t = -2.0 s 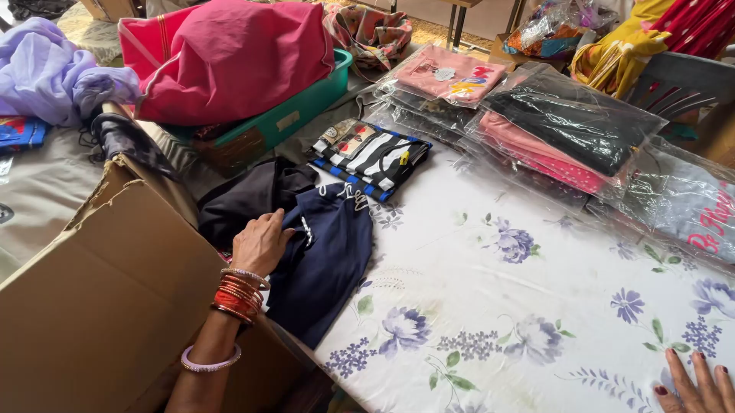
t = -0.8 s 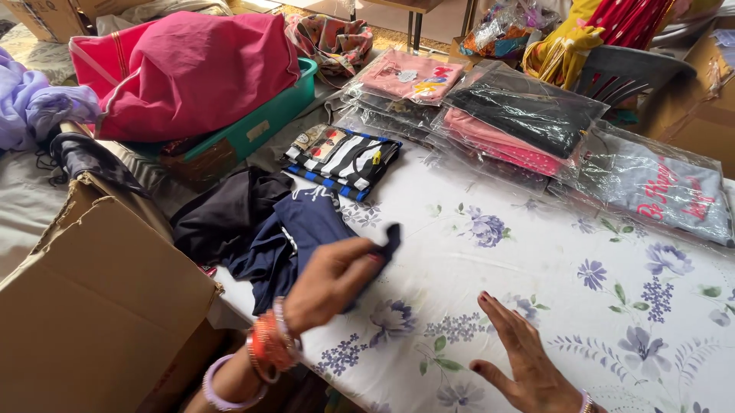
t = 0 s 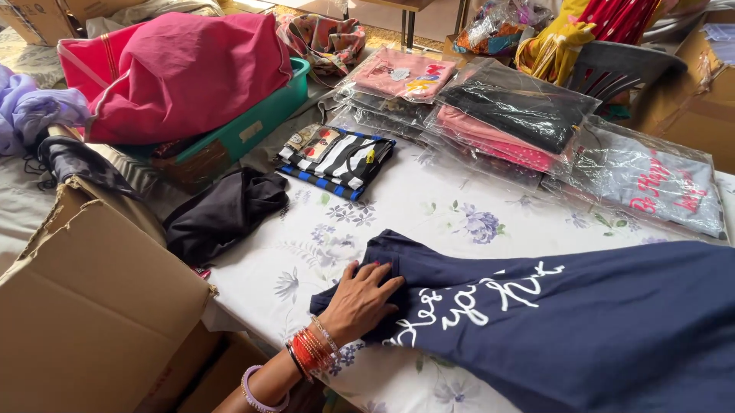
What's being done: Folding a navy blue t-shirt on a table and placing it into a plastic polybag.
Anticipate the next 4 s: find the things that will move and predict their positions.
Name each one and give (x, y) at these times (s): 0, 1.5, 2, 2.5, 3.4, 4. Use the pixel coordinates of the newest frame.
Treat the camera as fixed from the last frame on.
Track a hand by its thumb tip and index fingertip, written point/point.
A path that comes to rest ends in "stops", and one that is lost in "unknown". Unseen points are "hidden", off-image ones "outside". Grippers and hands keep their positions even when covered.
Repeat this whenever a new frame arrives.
navy blue t-shirt: (563, 321) (608, 400) (650, 385) (575, 381) (628, 342) (628, 325)
left hand: (396, 314)/(404, 274) (607, 399)/(654, 339) (466, 279)/(472, 251) (459, 226)/(469, 211) (487, 153)/(505, 130) (526, 142)/(529, 133)

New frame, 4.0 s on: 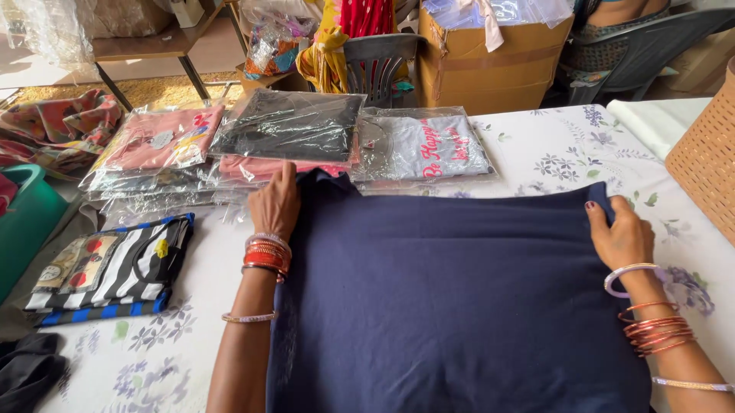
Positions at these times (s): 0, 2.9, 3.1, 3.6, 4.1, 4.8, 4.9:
navy blue t-shirt: (448, 298) (448, 323) stops
right hand: (593, 202)/(606, 210) outside/(695, 410) (592, 354)/(593, 306) (593, 291)/(614, 258) (495, 245)/(506, 217) (453, 254)/(468, 222) (418, 279)/(426, 243)

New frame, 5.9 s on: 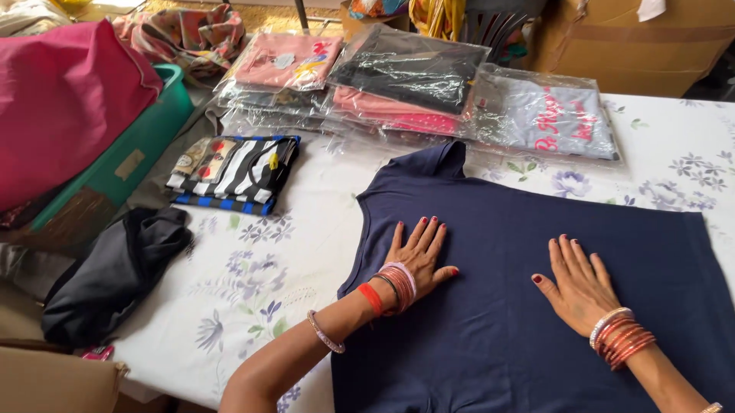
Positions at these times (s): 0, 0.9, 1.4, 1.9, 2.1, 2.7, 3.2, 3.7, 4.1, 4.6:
navy blue t-shirt: (511, 293) (511, 293) (514, 309) (513, 314) (519, 315) (510, 310) stops
left hand: (455, 263)/(435, 216) (400, 347)/(389, 296) (338, 320)/(317, 328) (339, 317)/(324, 303) (343, 313)/(322, 308) (367, 317)/(365, 272) (360, 349)/(347, 290) (437, 371)/(430, 294) outside/(432, 372) (438, 393)/(451, 335)
right hand: (542, 274)/(562, 237) (561, 366)/(563, 310) unknown

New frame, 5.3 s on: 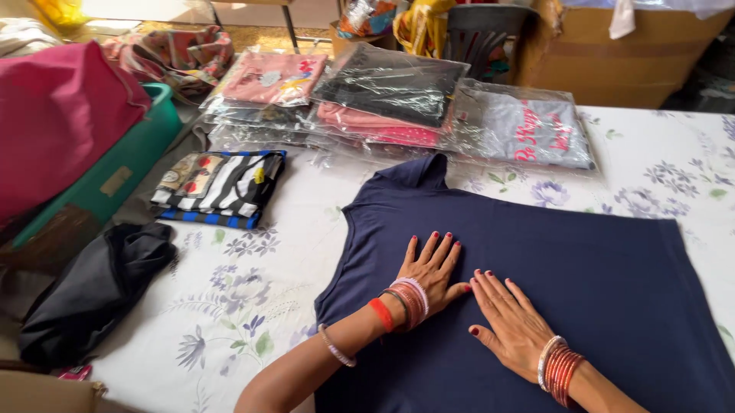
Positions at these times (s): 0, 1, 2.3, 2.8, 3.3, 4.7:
left hand: (469, 284)/(455, 242) (369, 183)/(359, 176) (354, 198)/(343, 179) (450, 236)/(443, 202) (391, 202)/(383, 178) outside
right hand: (471, 329)/(475, 278) (604, 240)/(629, 217) (603, 239)/(627, 217) (491, 263)/(500, 228) (662, 236)/(698, 220) outside

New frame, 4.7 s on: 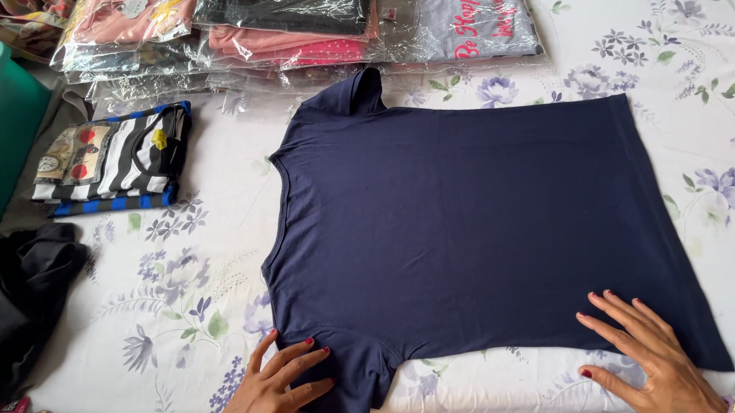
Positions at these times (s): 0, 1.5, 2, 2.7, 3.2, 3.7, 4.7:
navy blue t-shirt: (459, 224) (458, 198) (452, 200) (455, 197) (464, 199) (457, 198) (471, 193)
left hand: (319, 401)/(328, 385) (308, 189)/(302, 185) (290, 283)/(271, 285) (277, 267)/(267, 263) (283, 262)/(272, 240) (369, 225)/(357, 178) (432, 255)/(452, 233)

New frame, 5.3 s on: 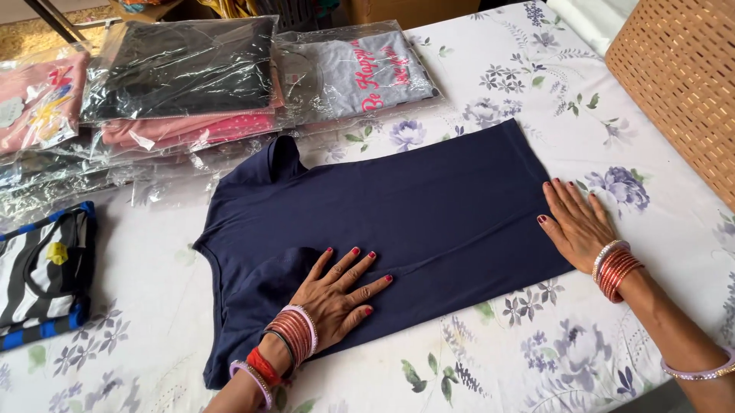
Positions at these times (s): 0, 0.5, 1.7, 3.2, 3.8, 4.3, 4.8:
left hand: (372, 309)/(389, 277) (373, 337)/(377, 297) (254, 355)/(264, 296) (260, 273)/(241, 272) (289, 296)/(280, 281) (264, 263)/(246, 235) (251, 253)/(247, 247)
right hand: (543, 223)/(549, 185) (527, 219)/(540, 181) (461, 308)/(445, 269) (549, 218)/(545, 210) (500, 250)/(500, 208) (354, 340)/(314, 319) (324, 395)/(270, 364)

